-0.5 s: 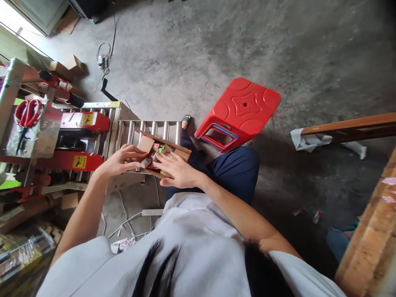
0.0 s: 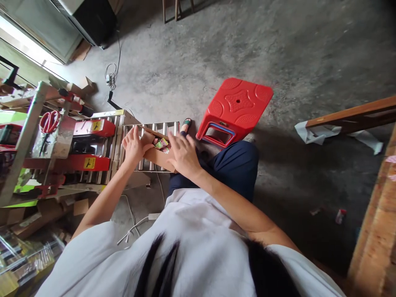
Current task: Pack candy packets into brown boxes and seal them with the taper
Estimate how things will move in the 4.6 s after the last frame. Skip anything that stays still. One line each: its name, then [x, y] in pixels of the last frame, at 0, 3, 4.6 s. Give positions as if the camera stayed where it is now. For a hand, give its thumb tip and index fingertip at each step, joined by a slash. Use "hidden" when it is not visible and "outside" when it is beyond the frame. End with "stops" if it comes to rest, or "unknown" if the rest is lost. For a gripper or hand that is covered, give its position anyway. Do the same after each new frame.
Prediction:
brown box of candy packets: hidden [141, 146] [153, 150]
right hand: [169, 157]/[166, 137] [158, 165]/[152, 153] [149, 140]/[146, 128]

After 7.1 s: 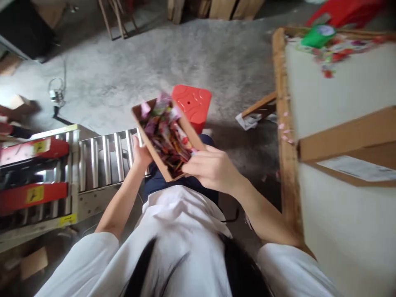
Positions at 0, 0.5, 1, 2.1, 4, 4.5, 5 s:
brown box of candy packets: [167, 138] [105, 152] [118, 157] [120, 157] hidden hidden hidden
brown box of candy packets: hidden hidden hidden hidden outside [257, 153] [106, 156]
left hand: [135, 134]/[156, 136] [77, 152]/[78, 148] [100, 150]/[100, 152] [119, 151]/[121, 153] [198, 154]/[197, 146] [219, 144]/[241, 160] unknown
right hand: [188, 167]/[184, 175] [123, 172]/[109, 159] [114, 163]/[103, 160] [121, 156]/[115, 139] outside [260, 206]/[264, 214] [134, 160]/[134, 163]

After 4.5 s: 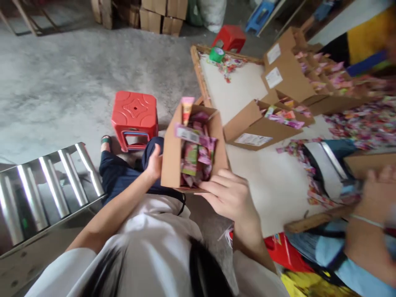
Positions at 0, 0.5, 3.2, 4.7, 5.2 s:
brown box of candy packets: [194, 147] [25, 195] hidden hidden hidden
brown box of candy packets with white label: [259, 129] hidden [258, 124] [23, 185] [41, 200]
right hand: [198, 190]/[202, 195] [74, 187]/[76, 190] [260, 117]/[272, 113] [58, 194]/[51, 195] [32, 211]/[21, 204]

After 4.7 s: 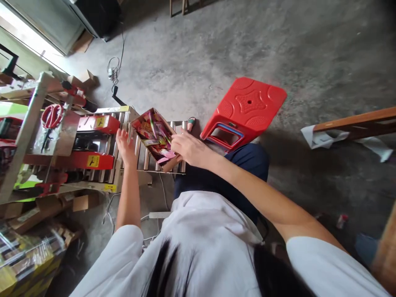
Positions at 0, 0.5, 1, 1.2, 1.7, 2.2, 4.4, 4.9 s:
brown box of candy packets with white label: [157, 139] [155, 151] [161, 154] [165, 154] [156, 154] [152, 148] hidden hidden
left hand: [121, 137]/[123, 128] [139, 133]/[139, 138] unknown
right hand: [172, 158]/[168, 156] [150, 156]/[147, 147] [157, 146]/[152, 147] [165, 138]/[161, 137] [160, 150]/[154, 137] [156, 164]/[156, 145] unknown

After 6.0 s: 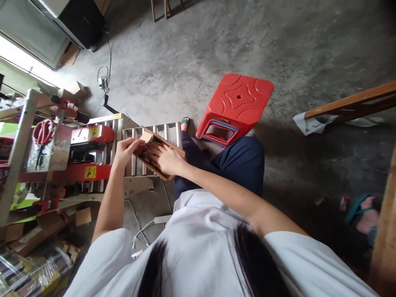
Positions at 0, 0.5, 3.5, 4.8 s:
brown box of candy packets: hidden hidden [142, 159] [159, 159]
left hand: [140, 140]/[144, 143] [132, 137]/[125, 124] [113, 138]/[116, 129] [137, 142]/[140, 143]
right hand: [154, 161]/[147, 153] [162, 171]/[157, 153] [166, 167]/[164, 168] [146, 161]/[139, 158]

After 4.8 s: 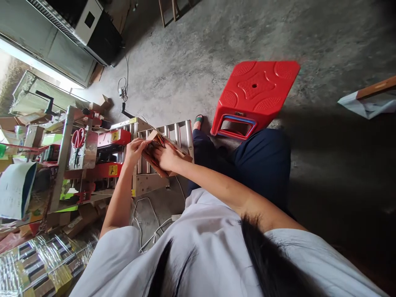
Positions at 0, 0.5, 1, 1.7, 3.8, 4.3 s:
left hand: [147, 141]/[151, 142] [154, 134]/[151, 138] [152, 137]/[152, 138] [151, 132]/[151, 133] [331, 191]/[314, 179] [298, 139]/[320, 170]
right hand: [157, 158]/[152, 156] [162, 155]/[149, 151] [169, 141]/[166, 146] [156, 147]/[152, 128] unknown

